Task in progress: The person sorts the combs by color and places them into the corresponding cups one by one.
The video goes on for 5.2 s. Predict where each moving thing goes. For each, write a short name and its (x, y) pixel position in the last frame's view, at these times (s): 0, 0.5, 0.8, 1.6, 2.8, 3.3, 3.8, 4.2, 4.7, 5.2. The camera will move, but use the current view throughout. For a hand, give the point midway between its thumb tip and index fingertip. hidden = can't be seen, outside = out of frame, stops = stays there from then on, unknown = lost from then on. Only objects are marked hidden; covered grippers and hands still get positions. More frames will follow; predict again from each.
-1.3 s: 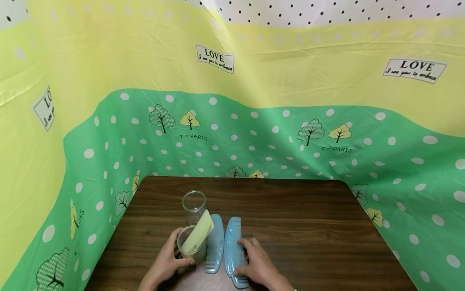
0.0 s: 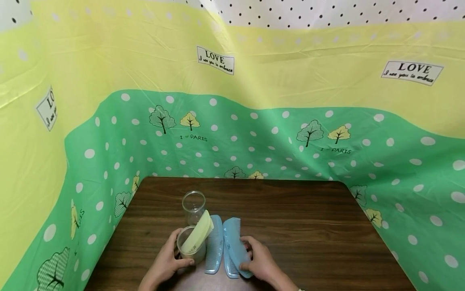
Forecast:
blue plastic comb: (235, 247) (235, 245) (235, 243) (239, 236) (239, 226) (236, 221) (232, 215) (228, 212) (223, 203) (218, 195)
right hand: (247, 256) (253, 255) (254, 254) (257, 237) (258, 220) (254, 214) (251, 207) (249, 202) (245, 194) (238, 186)

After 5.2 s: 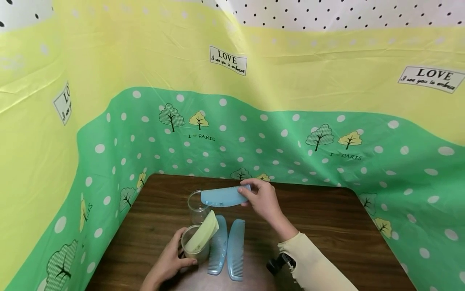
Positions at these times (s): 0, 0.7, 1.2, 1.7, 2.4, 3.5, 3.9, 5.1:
blue plastic comb: (225, 196) (221, 193) (217, 193) (213, 193) (210, 195) (206, 198) stops
right hand: (245, 188) (237, 184) (232, 183) (227, 181) (222, 180) (214, 184) (213, 184) (218, 187)

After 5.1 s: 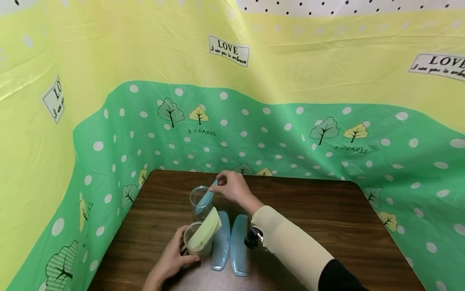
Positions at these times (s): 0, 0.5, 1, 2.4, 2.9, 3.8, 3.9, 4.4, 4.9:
right hand: (220, 184) (223, 188) (232, 195) (245, 215) (246, 219) (247, 222) (248, 222) (251, 221) (256, 217)

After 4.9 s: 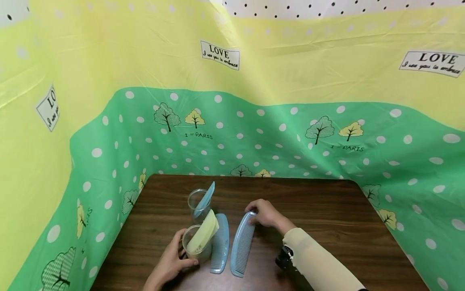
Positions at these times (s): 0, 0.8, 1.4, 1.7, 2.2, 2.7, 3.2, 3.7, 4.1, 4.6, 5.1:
blue plastic comb: (242, 243) (243, 240) (243, 234) (244, 231) (246, 218) (241, 203) (235, 195) (227, 191) (224, 190) (219, 190) (214, 191)
right hand: (254, 218) (257, 213) (259, 210) (262, 208) (264, 200) (263, 187) (260, 179) (252, 178) (249, 179) (242, 178) (235, 179)

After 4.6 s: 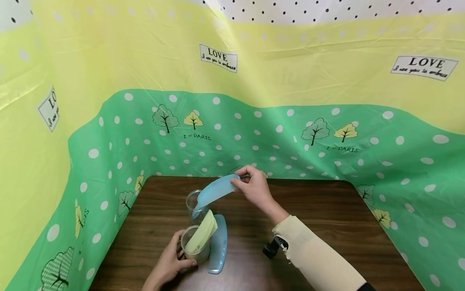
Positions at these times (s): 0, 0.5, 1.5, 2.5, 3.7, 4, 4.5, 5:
blue plastic comb: (217, 189) (212, 191) (205, 197) stops
right hand: (240, 178) (233, 179) (221, 184) (217, 184) (217, 188) (219, 188) (226, 191) (226, 201)

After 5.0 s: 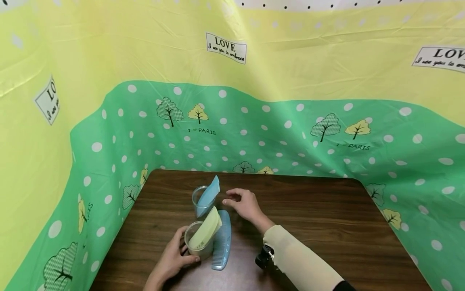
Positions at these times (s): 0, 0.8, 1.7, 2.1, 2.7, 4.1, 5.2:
right hand: (231, 198) (230, 206) (229, 213) (226, 216) (227, 218) (228, 220) (233, 215)

